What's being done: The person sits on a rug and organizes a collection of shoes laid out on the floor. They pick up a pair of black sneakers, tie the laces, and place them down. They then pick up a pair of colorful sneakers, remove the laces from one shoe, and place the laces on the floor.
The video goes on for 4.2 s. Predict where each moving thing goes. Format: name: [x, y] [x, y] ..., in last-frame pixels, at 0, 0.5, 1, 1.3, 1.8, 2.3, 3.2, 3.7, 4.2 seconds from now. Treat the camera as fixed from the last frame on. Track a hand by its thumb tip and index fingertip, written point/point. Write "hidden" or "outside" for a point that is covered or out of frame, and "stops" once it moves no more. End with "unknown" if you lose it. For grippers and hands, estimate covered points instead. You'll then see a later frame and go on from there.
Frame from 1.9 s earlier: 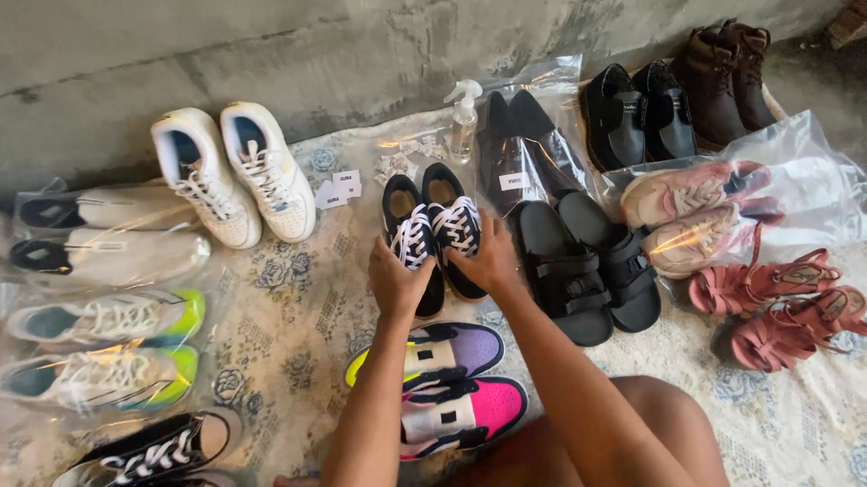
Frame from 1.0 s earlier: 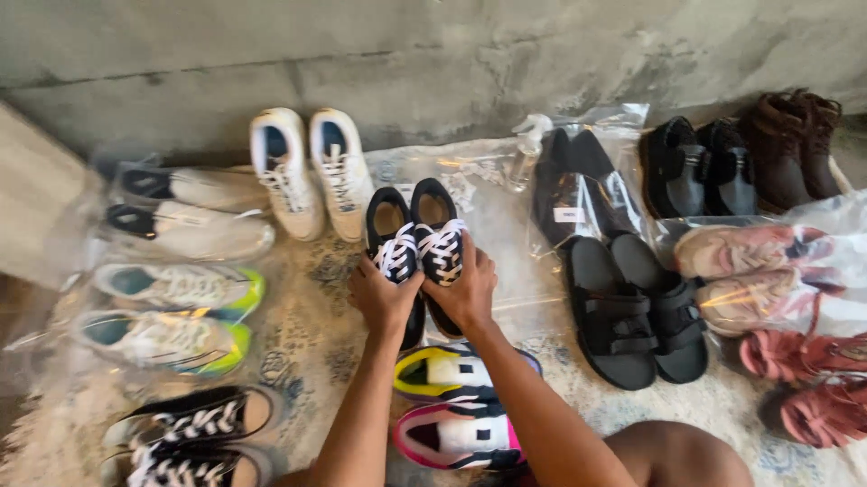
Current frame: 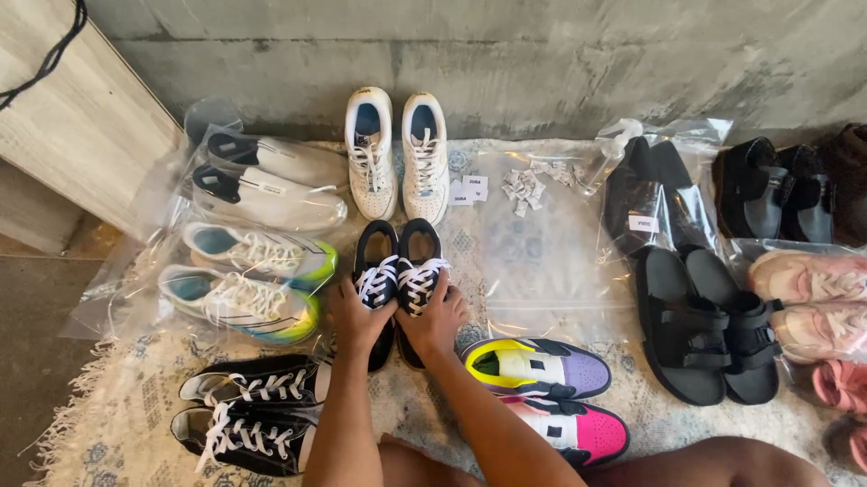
sneaker with pink toe and pink collar: [558, 432] [558, 432] [558, 432] [555, 433] [561, 441] [564, 439] [536, 288] [546, 288] [544, 280]
sneaker with purple toe and yellow collar: [535, 368] [535, 368] [535, 368] [533, 370] [529, 373] [536, 365] [571, 266] stops
left hand: [392, 303]/[351, 280] [398, 293]/[341, 259] [546, 444]/[465, 379] [535, 464]/[478, 391] [523, 469]/[500, 403] [520, 461]/[505, 389] [496, 262]/[546, 238] [535, 296]/[512, 245] [565, 321]/[520, 286]
right hand: [395, 307]/[444, 269] [420, 317]/[452, 271] [587, 408]/[560, 341] [584, 407]/[545, 341] [580, 405]/[539, 342] [587, 399]/[552, 339] [557, 312]/[595, 278] stops

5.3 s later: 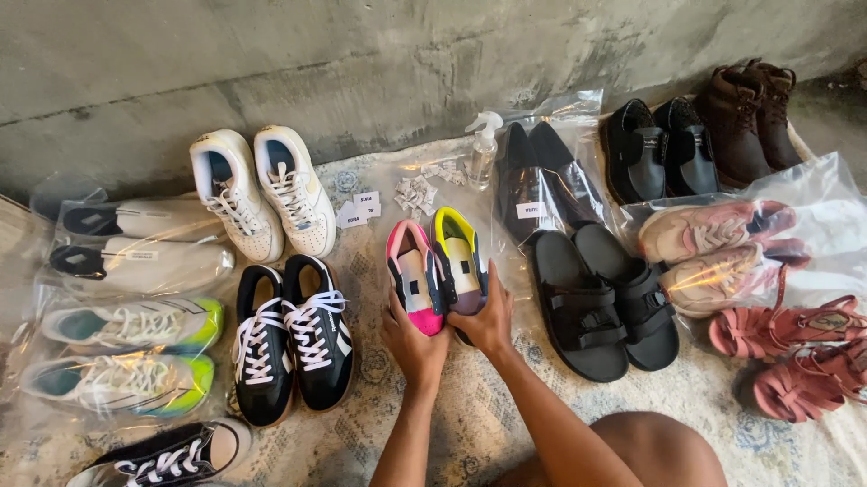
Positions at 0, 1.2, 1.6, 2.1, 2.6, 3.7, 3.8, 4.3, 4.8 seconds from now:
sneaker with pink toe and pink collar: [415, 279] [407, 276] [390, 280] [391, 280] [389, 279] [392, 285] stops
left hand: [454, 322]/[394, 290] [440, 324]/[387, 288] [426, 325]/[372, 292] [435, 309]/[377, 279] [424, 315]/[404, 277] [387, 303]/[361, 291] [384, 304]/[368, 293] [376, 303]/[372, 294] [472, 299]/[455, 277]
right hand: [450, 318]/[490, 262] [448, 315]/[480, 268] [464, 313]/[496, 268] [457, 308]/[466, 263] [458, 311]/[459, 265] [406, 318]/[421, 282] [398, 312]/[423, 284] [416, 293]/[417, 301] [487, 286]/[509, 265]

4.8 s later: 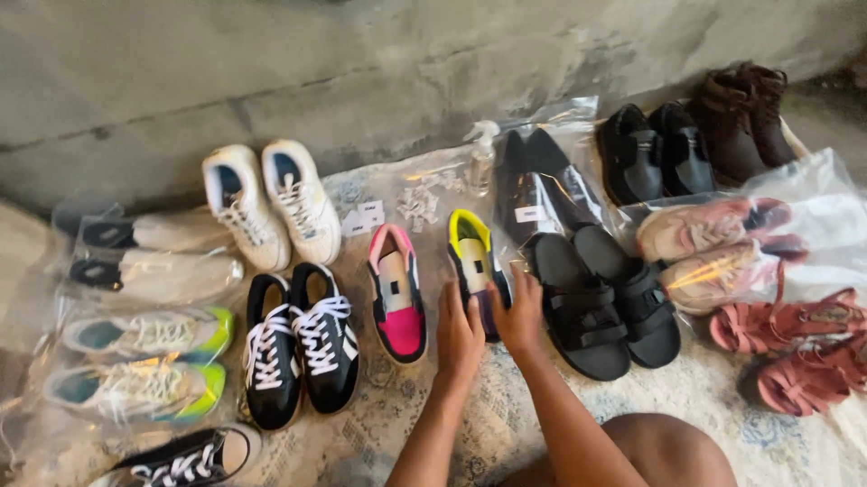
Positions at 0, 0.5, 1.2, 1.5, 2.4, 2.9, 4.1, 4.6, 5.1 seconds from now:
sneaker with purple toe and yellow collar: [477, 273] [481, 270] [481, 262] [485, 260] [448, 316] [447, 319] [446, 334] [450, 333] [461, 326]
left hand: [474, 299]/[457, 278] [466, 292]/[466, 290] [496, 372]/[486, 345] [476, 333]/[451, 310] [439, 318]/[438, 291] [454, 321]/[424, 289] [446, 325]/[427, 300] [439, 322]/[441, 306] [450, 327]/[440, 297]
right hand: [488, 286]/[509, 265] [502, 276]/[502, 272] [474, 313]/[512, 260] [475, 318]/[517, 260] [465, 322]/[485, 279] [460, 299]/[438, 279] [453, 400]/[451, 395] [461, 417]/[465, 410] [471, 394]/[463, 382]

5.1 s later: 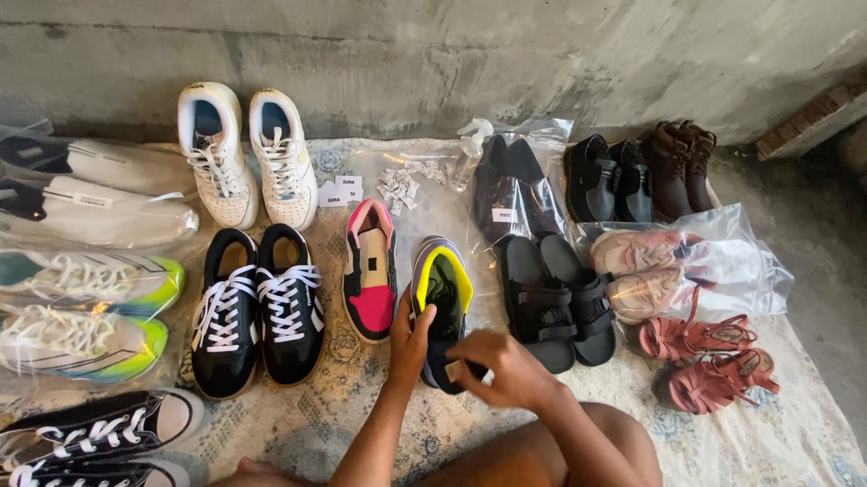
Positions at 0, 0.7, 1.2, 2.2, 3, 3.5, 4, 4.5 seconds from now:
sneaker with purple toe and yellow collar: [440, 311] [444, 310] [440, 310] [433, 307] [403, 280] [413, 320] [409, 321] [398, 315]
black shoelace: [443, 289] hidden hidden [498, 352] [393, 406] [435, 413] stops
left hand: [430, 311]/[422, 281] [432, 313]/[418, 279] [426, 319]/[412, 279] [424, 314]/[416, 278] [399, 295]/[367, 258] [442, 373]/[361, 313] [419, 360]/[368, 301] [388, 347]/[353, 296]
right hand: [458, 372]/[450, 360] [450, 320]/[446, 302] [446, 309]/[447, 315] [547, 348]/[533, 327] [397, 395]/[406, 379] [423, 379]/[453, 307] [435, 357]/[456, 302] [445, 348]/[455, 303]

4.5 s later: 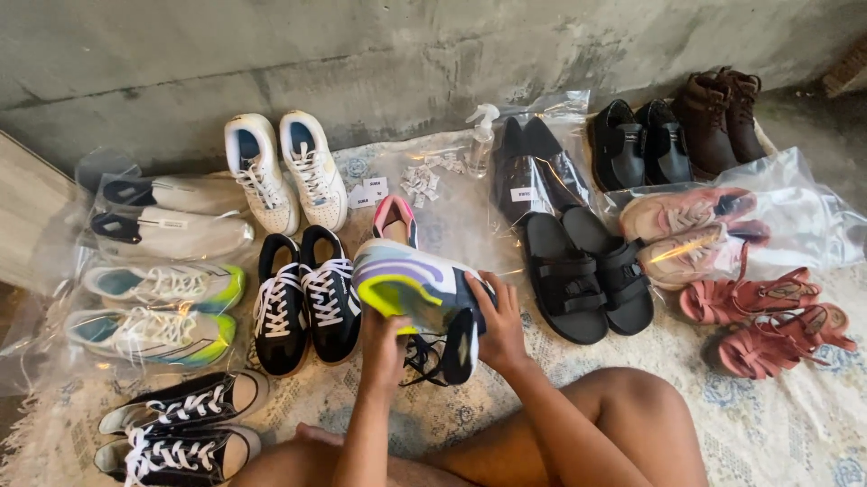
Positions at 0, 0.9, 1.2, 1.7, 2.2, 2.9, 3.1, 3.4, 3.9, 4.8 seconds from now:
sneaker with purple toe and yellow collar: [417, 289] [395, 282] [385, 283] [363, 282] [377, 285] [422, 280] [438, 267] [440, 263] [440, 261] [454, 287]
left hand: [411, 319]/[379, 278] [428, 303]/[328, 280] [427, 300]/[323, 282] [390, 295]/[296, 293] [371, 289]/[313, 301] [442, 305]/[399, 256] [454, 344]/[410, 262] [451, 345]/[410, 262] [435, 299]/[411, 258] [414, 293]/[429, 315]
right hand: [463, 317]/[465, 273] [467, 305]/[469, 311] [460, 313]/[478, 277] [436, 347]/[426, 312] [442, 328]/[437, 296] [435, 352]/[461, 279] [481, 300]/[480, 270] [480, 299]/[482, 267] [463, 315]/[483, 263] [455, 322]/[491, 271]

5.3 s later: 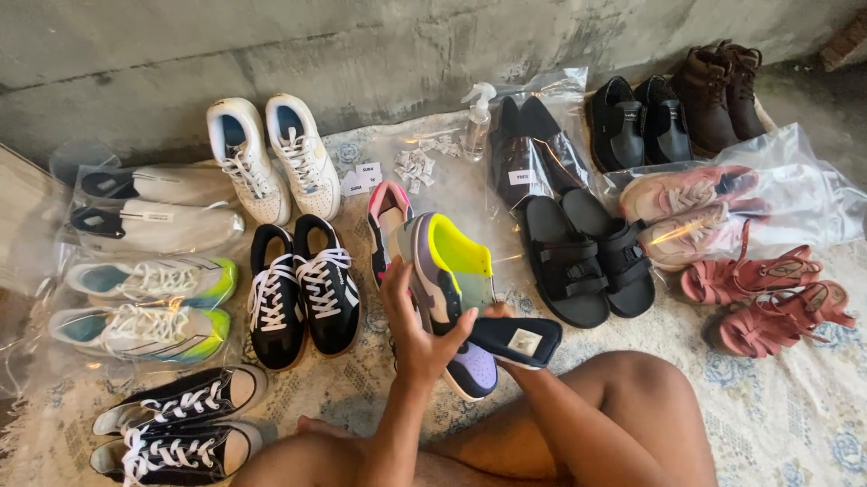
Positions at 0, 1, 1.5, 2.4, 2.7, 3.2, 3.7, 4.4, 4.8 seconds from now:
sneaker with purple toe and yellow collar: [451, 300] [439, 286] [440, 277] [433, 300] [441, 299] [447, 317] [411, 322] [439, 288] [442, 283]
left hand: [475, 307]/[414, 260] [412, 299]/[405, 258] [379, 296]/[389, 297] [460, 303]/[460, 330] [444, 297]/[451, 321] [415, 292]/[413, 329] [379, 321]/[372, 309] [360, 256]/[373, 276] [412, 281]/[387, 276]
right hand: [468, 321]/[472, 296] [459, 322]/[472, 256] [457, 299]/[479, 262] [448, 334]/[453, 279] [449, 327]/[448, 285] [465, 367]/[433, 295] [472, 339]/[446, 277] [494, 265]/[506, 255] [499, 255]/[508, 253]

